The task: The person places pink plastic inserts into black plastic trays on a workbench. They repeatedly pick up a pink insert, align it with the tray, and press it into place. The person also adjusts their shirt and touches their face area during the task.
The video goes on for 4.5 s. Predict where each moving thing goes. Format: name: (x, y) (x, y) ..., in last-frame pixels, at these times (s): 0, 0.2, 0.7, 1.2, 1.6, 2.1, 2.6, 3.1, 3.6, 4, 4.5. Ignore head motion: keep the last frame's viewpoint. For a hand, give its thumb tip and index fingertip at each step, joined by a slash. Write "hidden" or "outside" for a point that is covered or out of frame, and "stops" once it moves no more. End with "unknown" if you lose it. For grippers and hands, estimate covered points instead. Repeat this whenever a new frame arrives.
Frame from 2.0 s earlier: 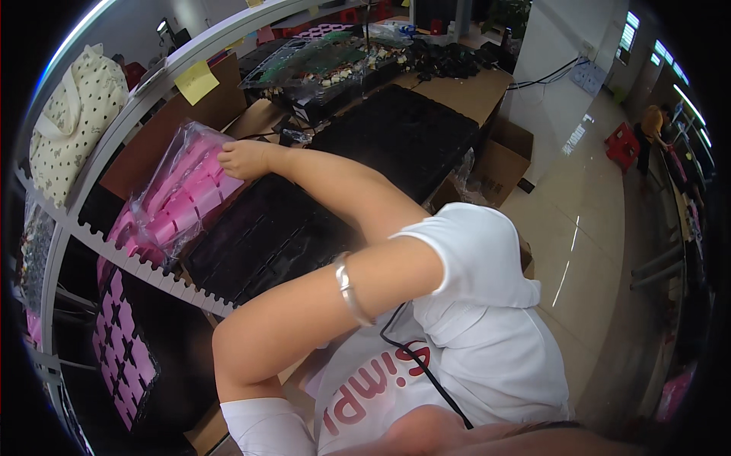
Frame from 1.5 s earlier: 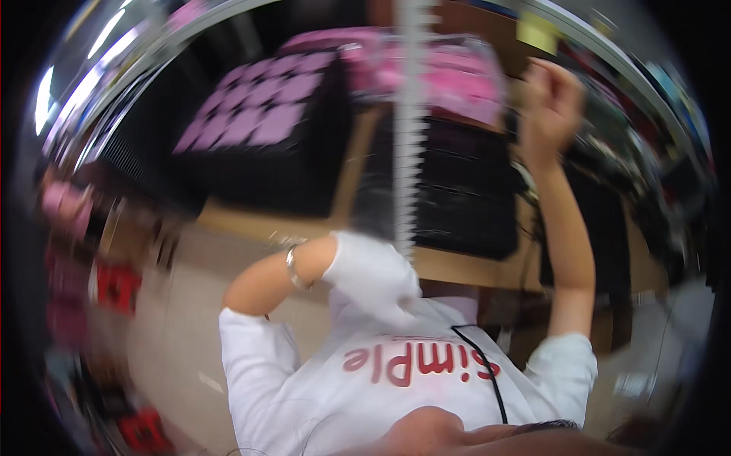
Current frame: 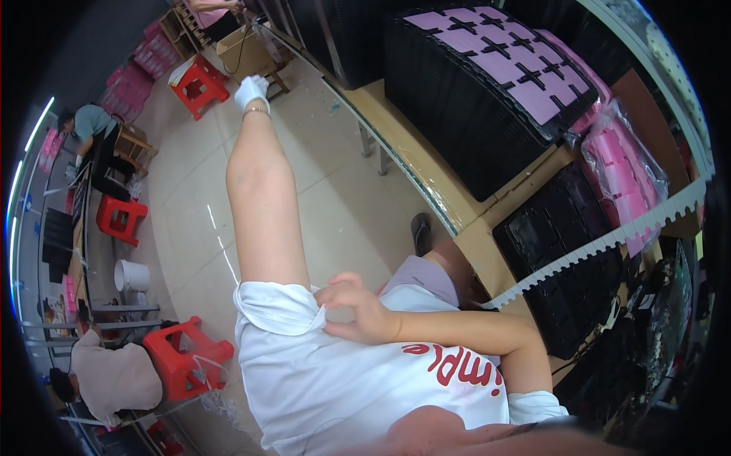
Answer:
left hand: (256, 76)/(263, 75) (255, 68)/(264, 65) (290, 102)/(290, 106) (366, 218)/(364, 220) (366, 218)/(363, 220) (359, 217)/(358, 219) (355, 216)/(354, 218) (350, 213)/(348, 216) (331, 207)/(330, 209) (330, 209)/(329, 210) (340, 209)/(338, 208)
right hand: (323, 316)/(324, 299) (317, 310)/(316, 298) (355, 309)/(358, 304) (279, 327)/(300, 311) (279, 328)/(276, 324) (280, 358)/(280, 344) (280, 334)/(268, 334) (284, 305)/(272, 297) (335, 309)/(308, 297) (301, 302)/(280, 294) (300, 309)/(289, 300)

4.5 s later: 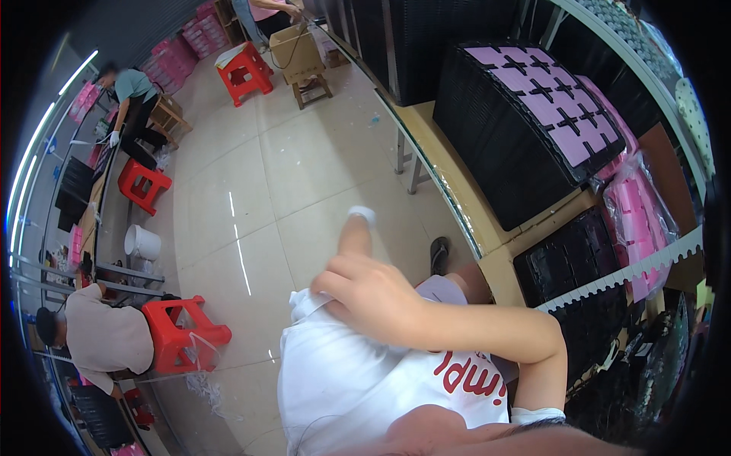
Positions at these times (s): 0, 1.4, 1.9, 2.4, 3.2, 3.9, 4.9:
left hand: (366, 218)/(365, 218) (309, 141)/(309, 135) (294, 123)/(300, 122) (354, 136)/(361, 131) (410, 186)/(405, 184) (410, 182)/(406, 177) (341, 146)/(342, 137)
right hand: (332, 302)/(324, 291) (348, 323)/(347, 317) (343, 323)/(344, 323) (339, 308)/(322, 304) (323, 333)/(305, 326) (327, 332)/(308, 324) (363, 341)/(343, 334)

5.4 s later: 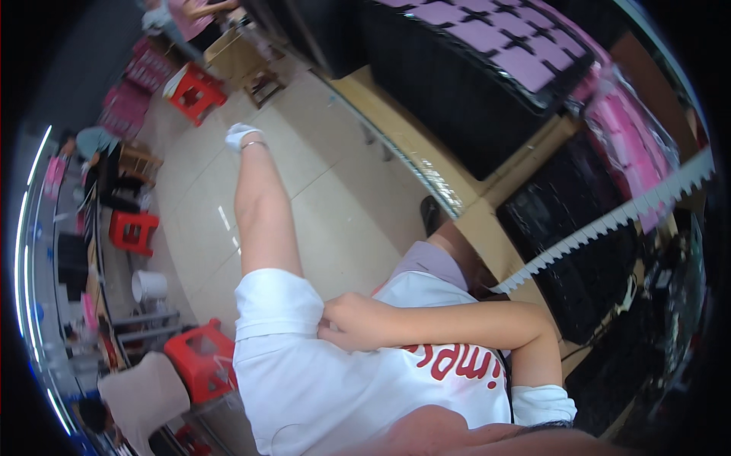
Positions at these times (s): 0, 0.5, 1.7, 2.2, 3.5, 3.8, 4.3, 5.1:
left hand: (224, 129)/(224, 125) (536, 253)/(513, 262) (485, 446)/outside (493, 453)/(513, 448) (488, 445)/(506, 450) (493, 450)/(506, 451) (487, 444)/(502, 454) (524, 443)/(520, 440)
right hand: (325, 335)/(328, 331) (586, 248)/(587, 240) (691, 306)/(692, 308) unknown

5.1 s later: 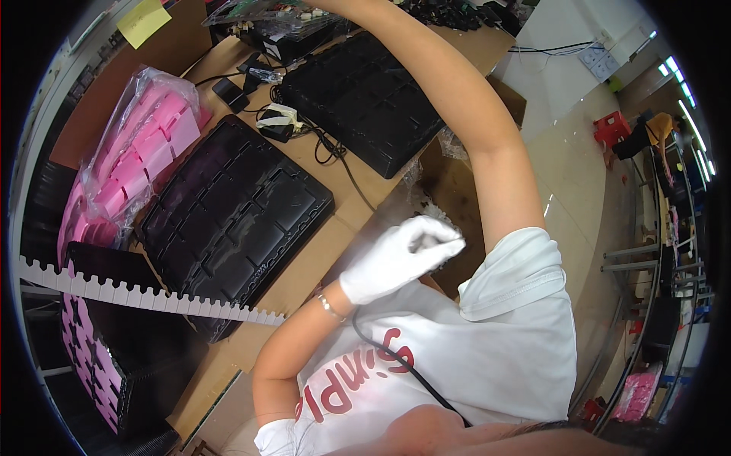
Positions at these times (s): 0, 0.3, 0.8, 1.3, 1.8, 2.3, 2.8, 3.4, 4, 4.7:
pink foam insert sheet: (146, 149) (146, 149) (146, 149) (146, 149) (146, 149) (132, 151) (174, 179) (200, 206) (214, 219) (212, 220)
left hand: (454, 263)/(454, 260) (450, 276)/(448, 274) (540, 264)/(535, 257) (304, 361)/(287, 340) (153, 311)/(158, 300) (131, 220)/(158, 208) (149, 250)/(154, 249) (181, 282)/(180, 279) (212, 308)/(197, 306) (156, 246)/(153, 245)
right hand: outside outside (234, 61)/(237, 56) (219, 112)/(211, 108) (205, 150)/(202, 141) (193, 91)/(191, 95) (252, 129)/(257, 113) (286, 183)/(280, 179) (305, 200)/(298, 187) (248, 150)/(246, 149)

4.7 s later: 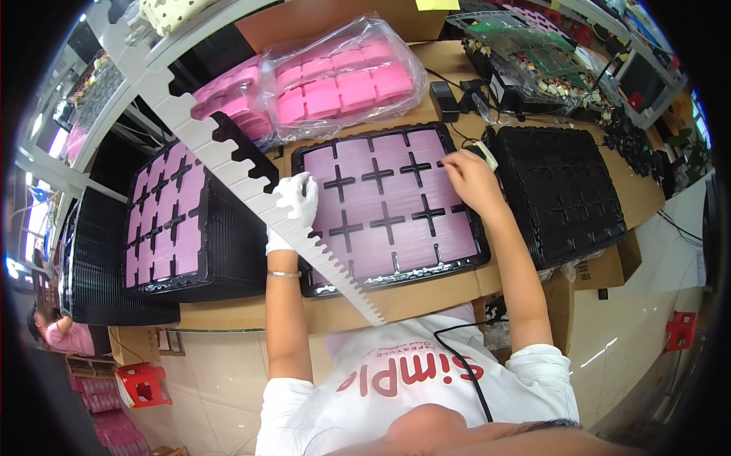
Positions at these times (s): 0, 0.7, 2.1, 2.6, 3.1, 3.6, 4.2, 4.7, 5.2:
pink foam insert sheet: (383, 202) (384, 207) (383, 200) (346, 185) (177, 198) (162, 203) (164, 209) stops
black plastic tray: (385, 207) (385, 207) (384, 205) (344, 193) (179, 203) (163, 207) (166, 213) stops
long white strip of adhesive tabs: (246, 188) (246, 188) (246, 188) (246, 188) (246, 188) (246, 188) (246, 188) (270, 215) (236, 219)
left hand: (312, 181)/(306, 176) (322, 178)/(318, 177) (307, 268)/(298, 261) (253, 255)/(229, 228) (114, 268)/(114, 262) (227, 246)/(219, 219) (220, 235)/(204, 215) (310, 268)/(314, 266) (288, 256)/(294, 257)
right hand: (447, 169)/(445, 166) (370, 127)/(372, 126) (477, 236)/(476, 210) (502, 228)/(496, 194) (464, 239)/(456, 219) (446, 246)/(438, 226) (422, 256)/(412, 245) (367, 303)/(361, 288) (359, 297)/(354, 297)

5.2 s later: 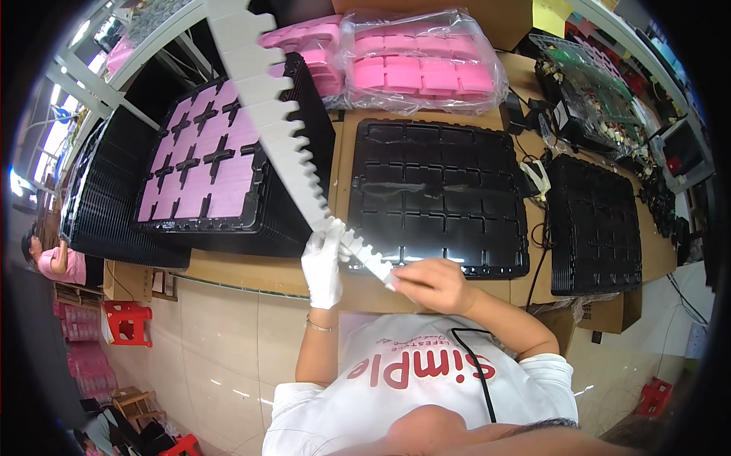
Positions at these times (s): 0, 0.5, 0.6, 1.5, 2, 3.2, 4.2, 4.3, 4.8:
long white strip of adhesive tabs: (295, 171) (330, 151) (326, 149) (333, 152) (359, 165) (310, 129) (294, 123) (292, 122) (315, 165)
small white adhesive tab: (392, 279) (378, 140) (377, 141) (377, 139) hidden hidden hidden hidden hidden
left hand: (334, 224)/(339, 227) (347, 226)/(348, 229) (347, 227)/(347, 230) (348, 230)/(350, 235) (349, 229)/(350, 223) (372, 221)/(371, 227) (370, 225)/(370, 223) (370, 225)/(370, 224) (371, 240)/(371, 242)
right hand: (404, 283)/(402, 282) (380, 137)/(383, 133) (378, 139)/(380, 134) (377, 137)/(382, 134) (403, 156)/(397, 161) (493, 142)/(496, 142) (494, 149)/(496, 149) (503, 142)/(501, 141) (385, 264)/(386, 256)

